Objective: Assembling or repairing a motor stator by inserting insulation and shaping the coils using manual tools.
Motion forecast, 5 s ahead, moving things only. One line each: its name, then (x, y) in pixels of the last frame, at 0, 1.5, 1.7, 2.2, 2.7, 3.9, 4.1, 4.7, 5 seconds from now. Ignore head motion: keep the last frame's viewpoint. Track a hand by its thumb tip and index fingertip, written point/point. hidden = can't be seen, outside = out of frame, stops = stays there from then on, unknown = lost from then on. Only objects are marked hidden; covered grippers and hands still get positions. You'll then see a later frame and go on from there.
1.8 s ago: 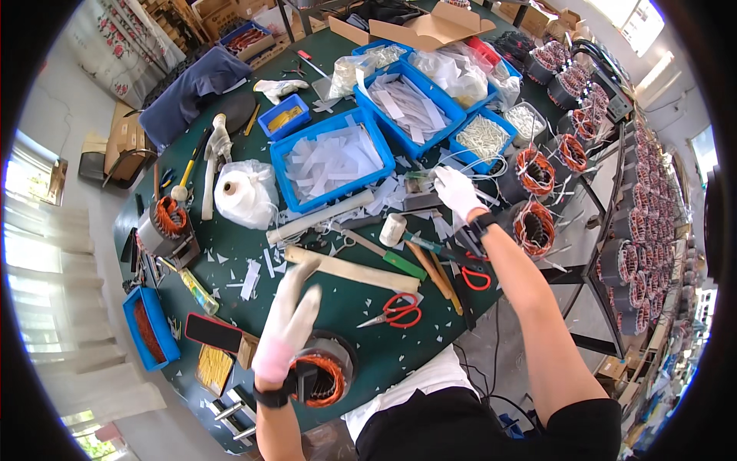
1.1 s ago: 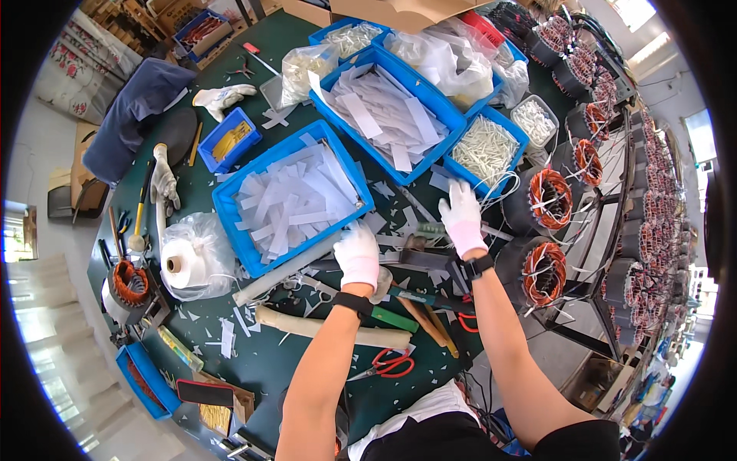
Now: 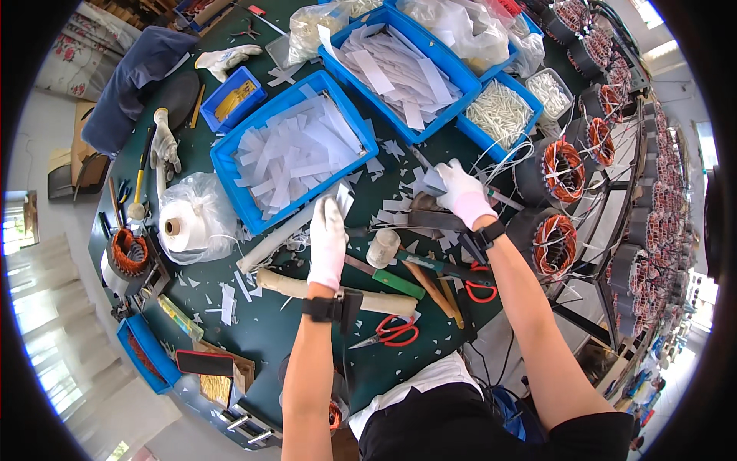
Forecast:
stack of white insulation paper strips: (341, 202) (312, 312) (313, 304) (364, 330) (360, 337) (326, 363) (335, 351) (209, 322) (227, 295)
bunch of white insulation paper strips: hidden (422, 60) (433, 69) (331, 275) (335, 339) hidden hidden hidden hidden
bunch of white insulation paper strips: hidden hidden hidden hidden hidden hidden hidden (444, 45) (466, 90)
left hand: (334, 203)/(339, 202) (334, 312)/(334, 299) (332, 302)/(335, 290) (364, 307)/(367, 287) (371, 345)/(379, 351) (346, 357)/(351, 344) (352, 349)/(349, 330) (231, 326)/(219, 319) (233, 304)/(220, 300)
right hand: (440, 198)/(442, 174) (435, 75)/(442, 69) (447, 73)/(452, 70) (354, 282)/(351, 274) (365, 345)/(350, 333) (406, 64)/(408, 39) (420, 55)/(421, 37) (452, 41)/(463, 32) (472, 80)/(480, 74)

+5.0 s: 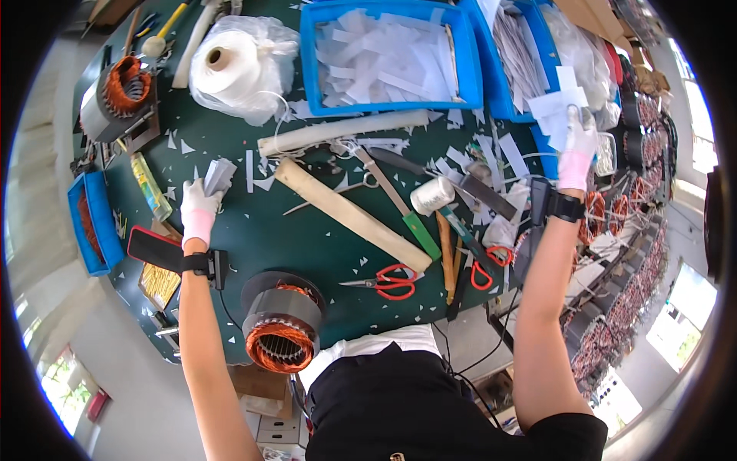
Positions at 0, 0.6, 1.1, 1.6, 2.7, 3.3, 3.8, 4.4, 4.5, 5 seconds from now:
stack of white insulation paper strips: (218, 177) (288, 281) (206, 370) (215, 321) (220, 312) stops
bunch of white insulation paper strips: (558, 108) (356, 232) (275, 323) hidden hidden hidden hidden hidden hidden hidden
white insulation paper strip: hidden hidden hidden hidden (411, 232) hidden hidden (426, 323) (427, 319) (312, 371)
left hand: (217, 192)/(203, 183) (299, 274)/(311, 262) (224, 367)/(218, 342) (221, 312)/(216, 299) (352, 422)/(349, 415) (322, 432)/(309, 426) (272, 347)/(259, 338) (264, 318)/(255, 308) (265, 320)/(257, 310) (296, 385)/(287, 359)
right hand: (571, 106)/(574, 105) (373, 217)/(368, 204) (293, 328)/(285, 307) (306, 342)/(299, 337) (422, 253)/(433, 246) (549, 363)/(550, 359) (439, 380)/(439, 377) (416, 331)/(415, 334) (416, 328)/(416, 330) (327, 382)/(319, 370)

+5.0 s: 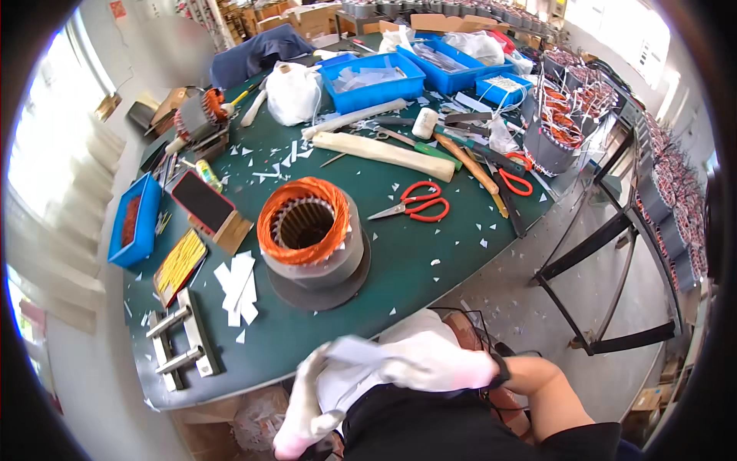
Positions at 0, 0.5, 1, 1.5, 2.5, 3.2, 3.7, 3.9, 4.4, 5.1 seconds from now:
motor stator with copper windings: (311, 233) (311, 233) (311, 233) (311, 233) (311, 233) (311, 233) (314, 247) (305, 246) (313, 254) (346, 243)
flat blade tool with black taped handle: (509, 207) (509, 207) (509, 207) (509, 207) (517, 197) (451, 168) (371, 195) (378, 194) (402, 193) (178, 217)
white insulation paper strip: (359, 352) (182, 307) (225, 231) (276, 327) (249, 305) (327, 301) (272, 292) (261, 285) (260, 266) (391, 244)
left hand: (335, 405)/(321, 362) (181, 308)/(196, 305) (222, 238)/(227, 232) (274, 333)/(270, 317) (244, 307)/(247, 297) (314, 303)/(311, 300) (262, 286)/(261, 277) (267, 295)/(267, 292) (277, 282)/(270, 273) (386, 259)/(376, 260)
right hand: (389, 372)/(372, 354) (438, 169)/(436, 159) (395, 119)/(386, 121) (442, 119)/(440, 116) (521, 201)/(514, 192) (452, 134)/(448, 151) (353, 199)/(352, 201) (320, 210)/(310, 204) (391, 185)/(394, 194) (157, 177)/(153, 201)

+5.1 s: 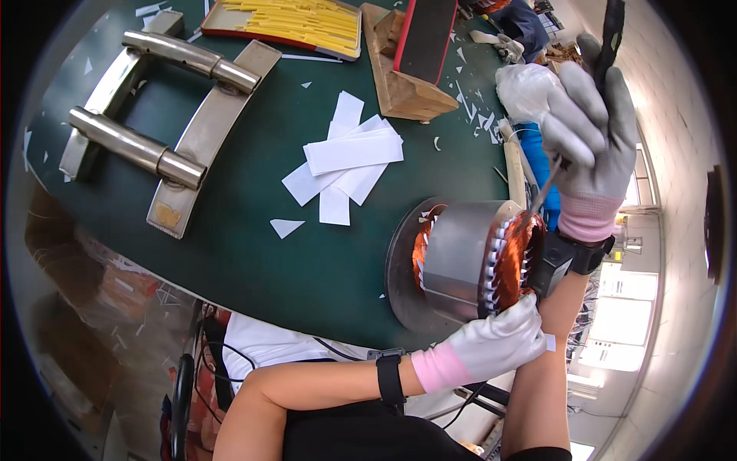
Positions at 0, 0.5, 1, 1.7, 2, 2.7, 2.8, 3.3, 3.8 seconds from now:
motor stator with copper windings: (478, 260) (483, 266) (488, 268) (486, 273) (489, 274) (477, 249) stops
flat blade tool with black taped handle: (585, 115) (561, 90) (602, 150) (570, 105) (582, 192) (613, 227) (609, 222) (610, 225) (606, 206)
white insulation paper strip: (549, 342) (552, 345) (556, 346) (558, 346) (558, 357) (557, 396) (533, 292) (499, 274) (513, 258)
left hand: (523, 335)/(517, 327) (533, 343)/(531, 328) (533, 343)/(535, 328) (534, 345)/(540, 330) (537, 351)/(539, 336) (527, 375)/(539, 353) (488, 307)/(492, 276) (470, 306)/(470, 301) (489, 288)/(489, 283)
right hand: (620, 76)/(570, 32) (598, 66)/(577, 77) (641, 105)/(612, 107) (519, 143)/(522, 110) (605, 93)/(582, 98) (681, 220)/(667, 213) (682, 212)/(668, 205) (679, 230)/(666, 208) (676, 210)/(658, 220)

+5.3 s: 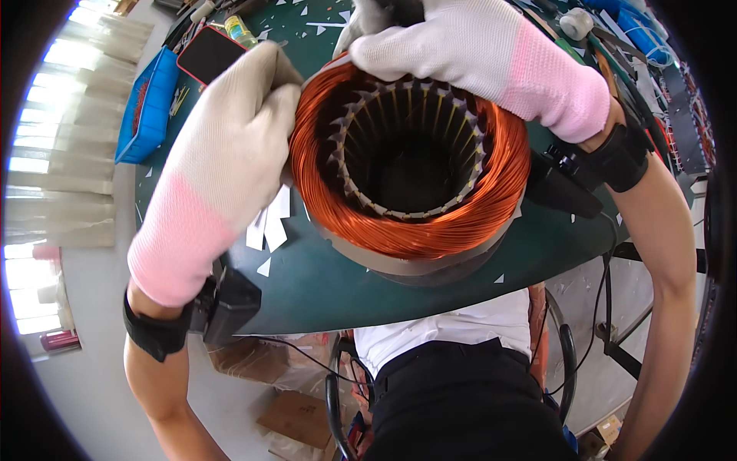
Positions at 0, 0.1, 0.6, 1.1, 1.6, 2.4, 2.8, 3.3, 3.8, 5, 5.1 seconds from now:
motor stator with copper windings: (410, 161) (409, 163) (406, 158) (420, 162) (438, 153) (438, 156) (438, 155) (437, 154) (398, 173) (415, 167) (420, 165)
flat blade tool with black taped handle: (397, 12) (404, 13) (412, 13) outside outside outside outside outside outside (128, 17) (138, 47)
white insulation paper strip: (327, 67) (331, 65) (339, 61) (319, 89) (310, 110) (316, 158) (316, 158) (316, 158) (316, 158) hidden hidden
white insulation paper strip: hidden hidden hidden hidden hidden hidden (304, 242) (326, 255) (353, 270) hidden hidden
left hand: (285, 132)/(291, 132) (277, 115)/(286, 117) (293, 107)/(299, 120) (290, 158)/(280, 140) (316, 188)/(315, 209) (263, 204)/(275, 174) (359, 296)/(329, 277) (382, 333)/(364, 321) (420, 305)/(393, 303) (430, 266)/(416, 262) (449, 273)/(434, 262)
right hand: (369, 56)/(393, 51) (364, 52)/(394, 51) (384, 49)/(421, 42) (357, 71)/(363, 69) (358, 71)/(362, 68) (391, 56)/(380, 43) unknown

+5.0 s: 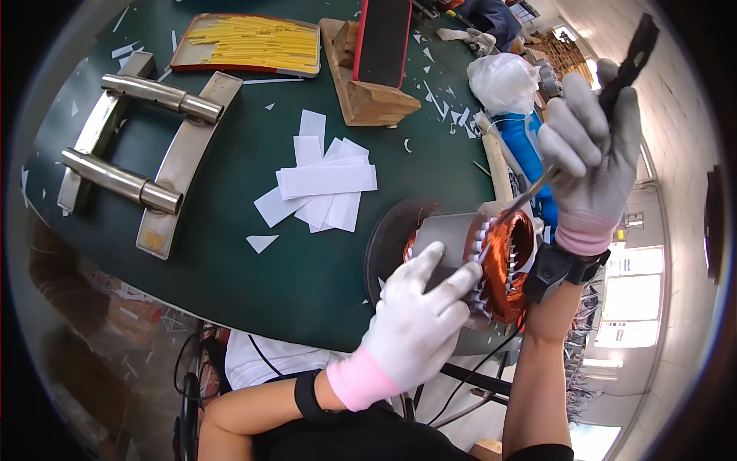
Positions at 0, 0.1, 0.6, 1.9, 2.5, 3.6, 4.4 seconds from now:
motor stator with copper windings: (472, 260) (469, 260) (457, 255) (465, 254) (465, 254) (472, 263) (483, 265)
flat blade tool with black taped handle: (593, 121) (571, 118) (555, 160) (577, 202) (584, 195) (541, 178) hidden
white insulation paper strip: hidden hidden (406, 296) (487, 287) (494, 267) (494, 192) (518, 200)
left hand: (449, 319)/(458, 313) (454, 327)/(463, 317) (468, 333)/(479, 316) (470, 324)/(468, 306) (485, 298)/(484, 278) (485, 204)/(476, 193) (516, 202)/(517, 190)
right hand: (637, 97)/(604, 70) (607, 80)/(561, 61) (532, 113)/(490, 109) (632, 199)/(615, 200) (648, 191)/(633, 208) (519, 209)/(509, 207) (530, 219)/(528, 225)

